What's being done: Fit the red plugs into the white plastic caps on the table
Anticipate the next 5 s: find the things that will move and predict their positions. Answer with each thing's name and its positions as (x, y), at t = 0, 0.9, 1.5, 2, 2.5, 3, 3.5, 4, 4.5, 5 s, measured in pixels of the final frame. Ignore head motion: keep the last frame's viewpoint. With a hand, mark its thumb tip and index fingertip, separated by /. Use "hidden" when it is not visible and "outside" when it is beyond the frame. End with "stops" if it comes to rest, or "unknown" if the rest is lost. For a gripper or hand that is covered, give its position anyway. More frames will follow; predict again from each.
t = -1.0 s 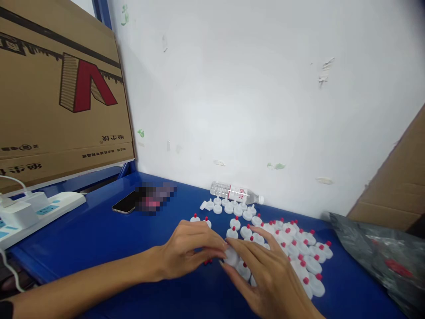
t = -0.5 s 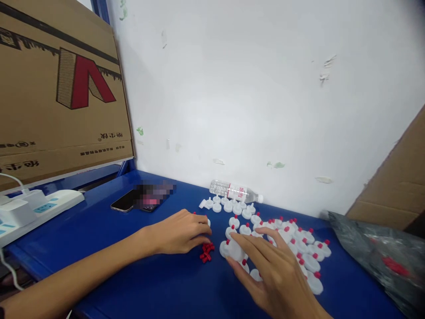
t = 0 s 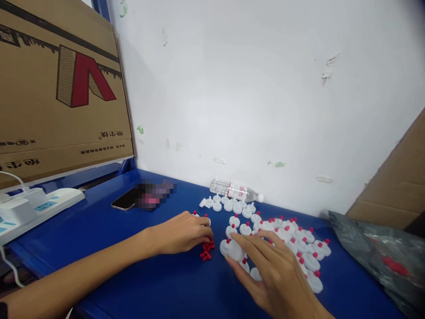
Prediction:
white plastic spout cap: (235, 250) (236, 248) (234, 250) (229, 251) (212, 233) (199, 218) (188, 207) stops
white plastic spout cap: (203, 203) (203, 203) (203, 203) (203, 203) (203, 203) (205, 202) (208, 202) (233, 239) stops
small red plug: hidden (214, 234) (227, 241) (224, 242) (209, 225) (198, 212) (189, 201) stops
left hand: (208, 240)/(210, 240) (212, 236)/(215, 234) (218, 246)/(228, 241) (221, 246)/(222, 257) (200, 201)/(201, 204) (202, 206)/(209, 202) (206, 206)/(211, 203) (219, 245)/(231, 230) (206, 237)/(208, 243) (207, 238)/(207, 244)
right hand: (236, 253)/(230, 235) (237, 249)/(230, 230) (234, 254)/(228, 233) (229, 257)/(225, 238) (237, 250)/(231, 226) (238, 252)/(227, 245) (239, 246)/(230, 232) (236, 245)/(231, 228) stops

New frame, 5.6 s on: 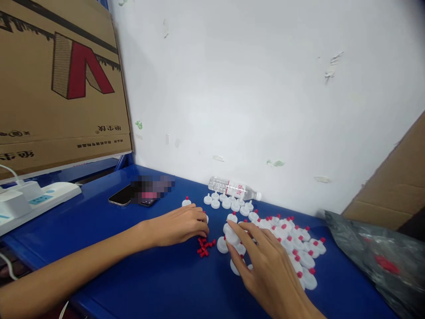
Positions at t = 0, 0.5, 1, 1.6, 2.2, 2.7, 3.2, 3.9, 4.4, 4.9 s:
white plastic spout cap: (232, 236) (234, 236) (234, 238) (226, 246) (225, 245) (216, 203) (195, 206) hidden hidden hidden
white plastic spout cap: (207, 199) (207, 199) (207, 199) (207, 199) (207, 199) (207, 199) (207, 199) (210, 198) (231, 234) (238, 232)
small red plug: hidden hidden hidden (221, 238) (218, 238) (207, 203) hidden hidden hidden (197, 199)
left hand: (206, 234)/(206, 239) (212, 234)/(215, 235) (215, 241)/(229, 238) (218, 239)/(221, 241) (212, 239)/(219, 246) (205, 204)/(209, 205) (198, 198)/(202, 200) (210, 195)/(207, 197) (219, 234)/(227, 232) (198, 227)/(203, 231)
right hand: (234, 243)/(229, 221) (239, 241)/(230, 223) (240, 242)/(229, 222) (228, 254)/(223, 229) (230, 253)/(222, 230) (232, 246)/(237, 212) (237, 244)/(233, 216) (243, 242)/(233, 219) (232, 246)/(228, 222) (241, 240)/(234, 223)

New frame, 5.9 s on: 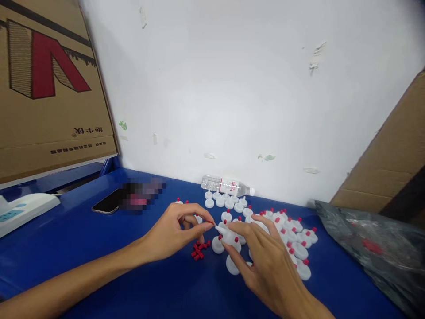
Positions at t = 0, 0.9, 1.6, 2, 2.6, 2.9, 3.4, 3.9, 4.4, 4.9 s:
white plastic spout cap: (228, 236) (221, 245) (197, 209) (196, 206) (196, 212) stops
white plastic spout cap: (209, 203) (209, 203) (209, 203) (209, 203) (209, 203) (209, 203) (209, 203) (209, 208) (211, 229) (222, 231)
white cap with red plug: (218, 245) (218, 245) (218, 245) (218, 245) (218, 245) (218, 245) (217, 246) (224, 240) (225, 239) hidden
small red plug: (213, 225) (214, 236) hidden hidden hidden hidden hidden hidden hidden hidden
left hand: (213, 227)/(213, 227) (216, 236)/(215, 250) (194, 203)/(201, 204) (195, 204)/(201, 204) (197, 206)/(204, 205) (199, 206)/(207, 200) (210, 220)/(217, 200) (207, 217)/(215, 195) (211, 227)/(223, 208) (217, 231)/(218, 228)
right hand: (232, 241)/(227, 228) (228, 250)/(221, 237) (236, 240)/(222, 233) (235, 243)/(221, 239) (233, 244)/(219, 241) (232, 246)/(221, 244) (224, 252)/(210, 241) (228, 246)/(215, 235) (225, 247)/(218, 229) (223, 249)/(209, 237)

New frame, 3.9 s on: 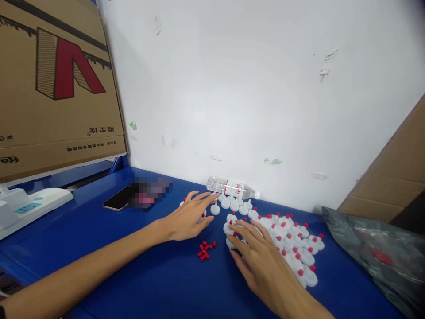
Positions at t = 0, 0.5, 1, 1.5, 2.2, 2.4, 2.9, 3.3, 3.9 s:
white plastic spout cap: (215, 209) (218, 230) (229, 233) (236, 242) (236, 239) (236, 236) (235, 237) (234, 242) (230, 248)
small red plug: hidden hidden hidden hidden hidden hidden (226, 230) (223, 235) (221, 242)
left hand: (214, 218)/(222, 197) (218, 228)/(230, 209) (226, 231)/(226, 229) (210, 239)/(210, 244) (213, 233)/(215, 237) (218, 233)/(227, 233) (223, 232)/(230, 230) (219, 235)/(227, 238) (215, 246)/(216, 260)
right hand: (235, 247)/(222, 236) (232, 248)/(225, 230) (231, 250)/(217, 238) (237, 243)/(228, 242) (241, 242)/(230, 226) (242, 244)/(233, 223) (241, 245)/(232, 227) (239, 250)/(231, 238) (235, 259)/(228, 254)

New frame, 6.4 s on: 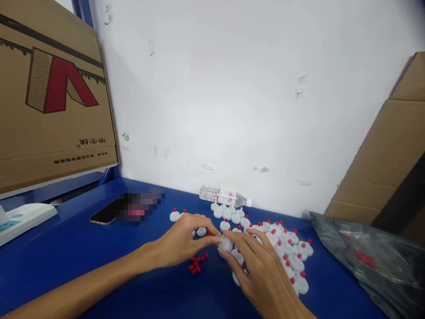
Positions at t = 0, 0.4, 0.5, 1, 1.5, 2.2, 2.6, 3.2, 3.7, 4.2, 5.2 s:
white plastic spout cap: (225, 244) (231, 239) (230, 240) (231, 240) (229, 242) (224, 250) (224, 248) (206, 219) stops
white plastic spout cap: (214, 206) (214, 206) (214, 206) (214, 206) (214, 206) (214, 206) (214, 206) (214, 206) (218, 207) (224, 214) (232, 241)
small red plug: hidden hidden hidden (208, 234) (218, 235) (216, 242) (215, 246) hidden hidden hidden (207, 213)
left hand: (222, 242)/(221, 242) (208, 255)/(205, 253) (208, 260)/(205, 257) (211, 239)/(214, 242) (219, 235)/(222, 236) (224, 244)/(224, 251) (222, 240)/(221, 246) (208, 212)/(211, 215) (216, 201)/(215, 204) (220, 206)/(217, 210) (203, 262)/(205, 260)
right hand: (227, 249)/(222, 234) (233, 244)/(229, 228) (232, 246)/(227, 229) (233, 246)/(228, 231) (232, 247)/(226, 231) (227, 257)/(219, 241) (228, 254)/(220, 236) (236, 253)/(218, 230) (237, 252)/(221, 231) (237, 240)/(234, 216) (236, 243)/(228, 232)

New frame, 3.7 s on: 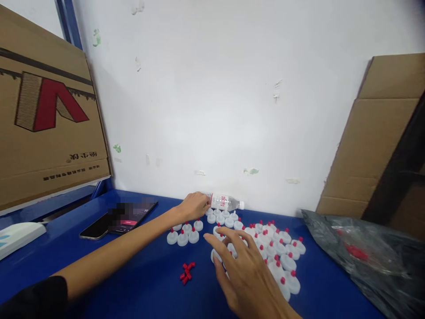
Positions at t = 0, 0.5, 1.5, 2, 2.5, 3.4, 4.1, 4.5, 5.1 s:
white plastic spout cap: (209, 212) (210, 218) (215, 244) (215, 245) (213, 242) (209, 254) (185, 214) (185, 221) hidden
small red plug: hidden hidden hidden (204, 241) (210, 238) (205, 252) hidden hidden hidden
left hand: (209, 207)/(208, 209) (209, 211)/(206, 215) (193, 269)/(195, 267) (203, 245)/(207, 243) (208, 241)/(216, 238) (208, 244)/(204, 265) (182, 210)/(188, 212) (188, 210)/(193, 214) (207, 209)/(207, 212)
right hand: (224, 256)/(206, 236) (223, 244)/(220, 219) (223, 246)/(216, 237) (222, 248)/(214, 235) (219, 250)/(212, 234) (217, 258)/(208, 243) (219, 251)/(207, 244) (221, 253)/(206, 246) (223, 253)/(208, 244)

